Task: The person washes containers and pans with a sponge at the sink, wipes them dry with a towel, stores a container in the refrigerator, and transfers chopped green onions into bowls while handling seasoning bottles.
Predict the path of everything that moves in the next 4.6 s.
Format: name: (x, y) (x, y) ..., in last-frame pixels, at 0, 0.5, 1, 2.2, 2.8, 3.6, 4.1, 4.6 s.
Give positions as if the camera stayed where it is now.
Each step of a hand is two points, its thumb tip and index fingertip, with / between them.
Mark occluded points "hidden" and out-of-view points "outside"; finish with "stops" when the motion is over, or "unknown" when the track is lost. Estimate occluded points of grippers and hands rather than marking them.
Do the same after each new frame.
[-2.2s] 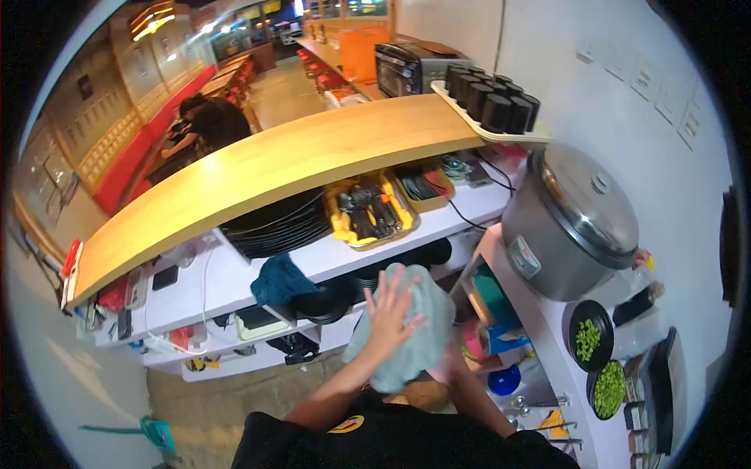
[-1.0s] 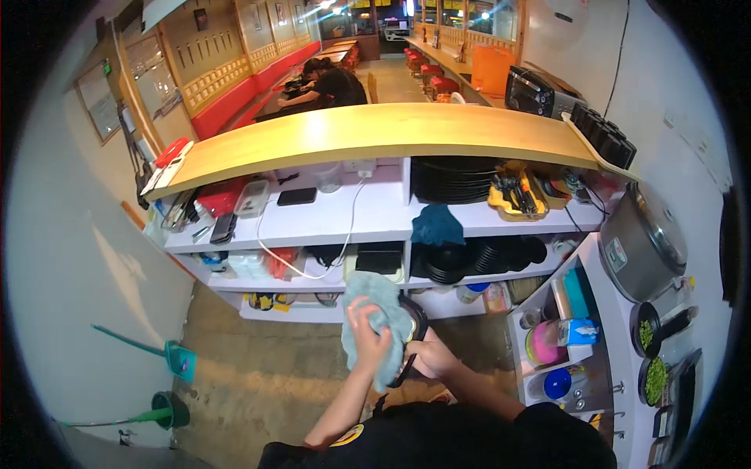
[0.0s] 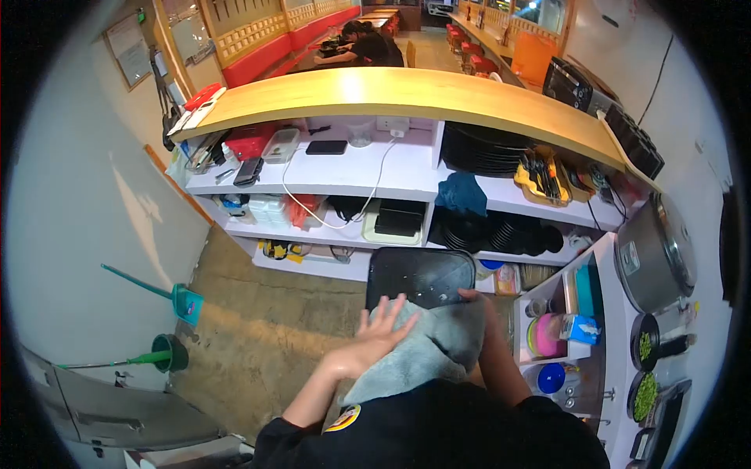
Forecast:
light blue-grey towel: (420, 349) (388, 282) (485, 289) (537, 337) (484, 333) (465, 348) (445, 281) (446, 300)
Hershey's ice cream tub lid: (420, 287) (428, 322) (505, 331) (521, 296) (500, 303) (475, 294) (439, 330) (463, 310)
left hand: (405, 359)/(417, 319) (403, 254)/(384, 236) (480, 280)/(477, 268) (550, 349)/(559, 316) (499, 329)/(494, 296) (482, 355)/(492, 338) (445, 280)/(450, 250) (425, 298)/(440, 269)
right hand: (469, 284)/(444, 288) (443, 332)/(428, 322) (509, 339)/(497, 327) (540, 332)/(546, 312) (520, 325)/(508, 310) (499, 279)/(478, 278) (480, 288)/(460, 283) (492, 288)/(474, 282)

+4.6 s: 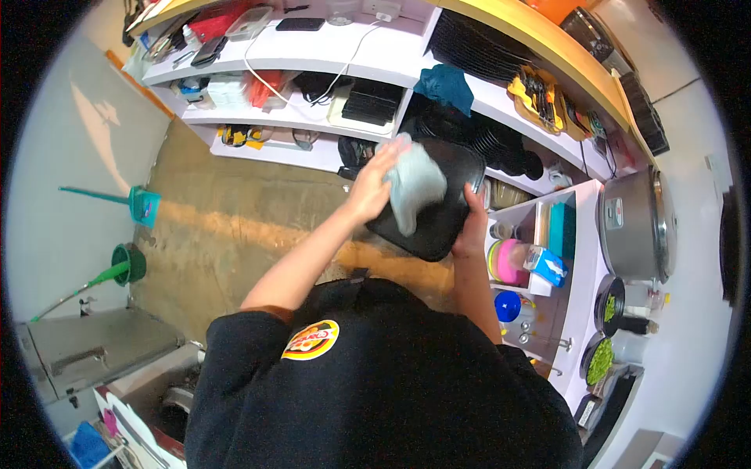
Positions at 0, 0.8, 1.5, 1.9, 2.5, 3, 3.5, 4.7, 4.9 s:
light blue-grey towel: (413, 182) (492, 177) (588, 255) (606, 171) (644, 177) hidden hidden hidden hidden
Hershey's ice cream tub lid: (432, 202) (460, 216) (583, 197) (591, 218) (602, 282) (412, 427) outside outside (164, 407)
black plastic tub of meat: hidden hidden hidden hidden outside outside outside (217, 459) (174, 399)
left hand: (387, 181)/(410, 149) (484, 170)/(487, 165) (561, 211)/(557, 216) (590, 162)/(590, 163) (631, 226)/(615, 218) (457, 417)/(449, 432) outside outside (173, 434)/(172, 422)
right hand: (471, 183)/(450, 172) (478, 223)/(483, 196) (603, 222)/(591, 211) (604, 242)/(598, 230) (598, 287)/(598, 293) (423, 385)/(435, 420) outside (187, 448)/(190, 442) (135, 384)/(144, 378)

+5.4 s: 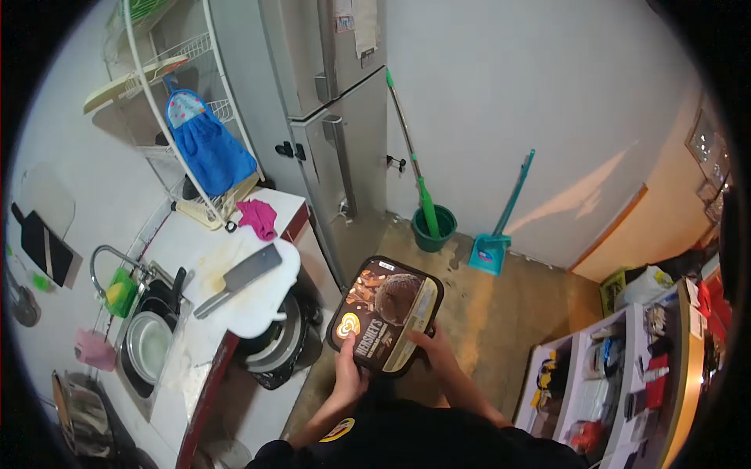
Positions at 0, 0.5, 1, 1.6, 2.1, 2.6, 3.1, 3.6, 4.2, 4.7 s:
Hershey's ice cream tub lid: (385, 314) (365, 206) (344, 211) (371, 185) (338, 183) (337, 180) (336, 179) hidden hidden hidden
black plastic tub of meat: (385, 321) (367, 219) (345, 227) (370, 199) (346, 199) (340, 194) (337, 191) hidden hidden hidden
grey refrigerator door: (352, 170) (352, 170) (358, 155) (422, 166) (449, 191) (475, 200) (477, 196) (451, 142) stops
clear plastic bag with onion scraps: hidden hidden hidden (370, 115) (370, 115) (370, 115) (370, 115) (378, 108) (386, 88) (377, 140)
left hand: (348, 333)/(369, 327) (361, 234)/(356, 228) (366, 227)/(357, 233) (381, 195)/(379, 202) (339, 190)/(341, 193) (328, 185)/(330, 186) (329, 182)/(330, 186) (384, 108)/(380, 95) (381, 74)/(384, 69) (387, 130)/(389, 131)
right hand: (409, 331)/(415, 314) (387, 174)/(380, 183) (337, 147)/(341, 151) (466, 171)/(464, 165) (506, 204)/(508, 204) (535, 225)/(537, 228) (512, 231)/(512, 236) (419, 137)/(412, 135) (401, 104)/(412, 83) (395, 120)/(389, 116)

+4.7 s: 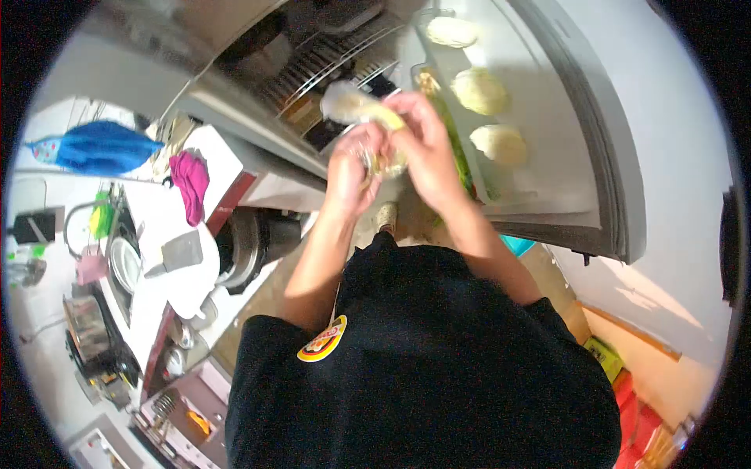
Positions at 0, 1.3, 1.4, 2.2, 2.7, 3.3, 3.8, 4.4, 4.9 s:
grey refrigerator door: (540, 129) (540, 129) (540, 129) (540, 129) (535, 145) (370, 110) (271, 228) hidden hidden
left hand: (372, 138)/(369, 147) (215, 265)/(220, 261) (214, 265)/(219, 261) (355, 265)/(350, 252) (364, 239)/(358, 228) (307, 246)/(296, 238) (240, 356)/(237, 348) (162, 402)/(160, 398) (135, 404)/(134, 400)
right hand: (396, 129)/(390, 109) (331, 281)/(322, 272) (336, 281)/(330, 272) (434, 237)/(434, 227) (491, 236)/(506, 226) (368, 234)/(373, 199) (263, 327)/(265, 324) (162, 388)/(165, 385) (124, 366)/(121, 360)

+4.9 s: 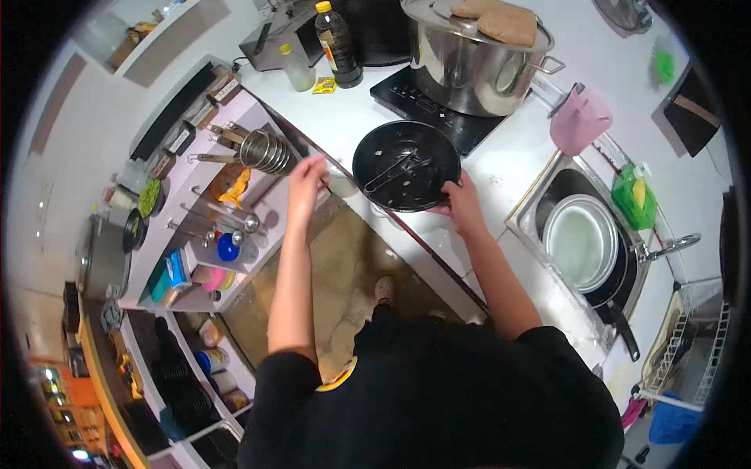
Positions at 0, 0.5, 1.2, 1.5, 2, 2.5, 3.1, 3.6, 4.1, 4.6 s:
black bowl with tongs: (406, 165) (518, 196) (582, 244) (582, 242) (589, 235) stops
yellow seasoning packet: (324, 86) (329, 84) (381, 152) (383, 157) (339, 207) (219, 200) (140, 47) (152, 23) hidden hidden
small clear bottle with yellow-green cap: (297, 69) (297, 69) (297, 69) (297, 69) (297, 69) (297, 69) (297, 66) (306, 71) (277, 103) (298, 122)
dark soy sauce bottle: (339, 47) (339, 47) (339, 47) (339, 47) (339, 47) (339, 47) (339, 47) (339, 47) (339, 47) (315, 54)
left hand: (320, 166)/(325, 158) (336, 92)/(330, 83) (374, 150)/(365, 130) (383, 158)/(373, 137) (342, 208)/(344, 202) (211, 203)/(212, 195) (131, 52)/(130, 48) (153, 21)/(147, 19) (252, 20)/(256, 9) (290, 21)/(291, 15)
right hand: (443, 186)/(444, 166) (541, 242)/(547, 224) (596, 271)/(597, 267) (606, 259)/(626, 256) (355, 221)/(358, 190) (229, 192)/(227, 189) (275, 73)/(292, 48) (282, 73)/(299, 56) (251, 101)/(272, 84) (263, 122)/(289, 100)

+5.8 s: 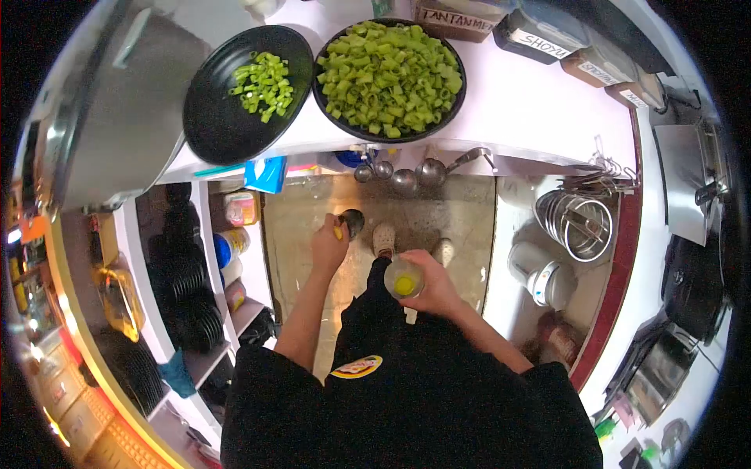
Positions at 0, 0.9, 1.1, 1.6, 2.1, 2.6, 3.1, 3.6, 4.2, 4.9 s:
small clear bottle with yellow-green cap: (405, 279) (431, 249) (438, 247) (446, 276) (461, 313) (551, 233) (544, 75) (537, 78) stops
dark soy sauce bottle: (349, 224) (394, 161) (399, 153) (398, 156) (396, 160) (396, 160) (396, 160) hidden hidden hidden
black bowl full of chopped green onions: (388, 80) (388, 80) (388, 80) (388, 80) (388, 80) (388, 80) (389, 78) (397, 82) (267, 20) (230, 66)
left hand: (345, 224)/(338, 221) (386, 155)/(383, 156) (391, 149)/(389, 150) (381, 240)/(380, 245) (284, 150)/(284, 146) (368, 165)/(347, 137) (343, 122)/(341, 98) (357, 125)/(343, 91) outside (223, 38)/(199, 36)
right hand: (401, 295)/(404, 256) (426, 260)/(435, 232) (432, 258)/(444, 231) (437, 290)/(456, 259) (441, 332)/(476, 296) (518, 253)/(574, 215) (508, 86)/(563, 69) (490, 60)/(430, 63) outside (241, 23)/(254, 30)

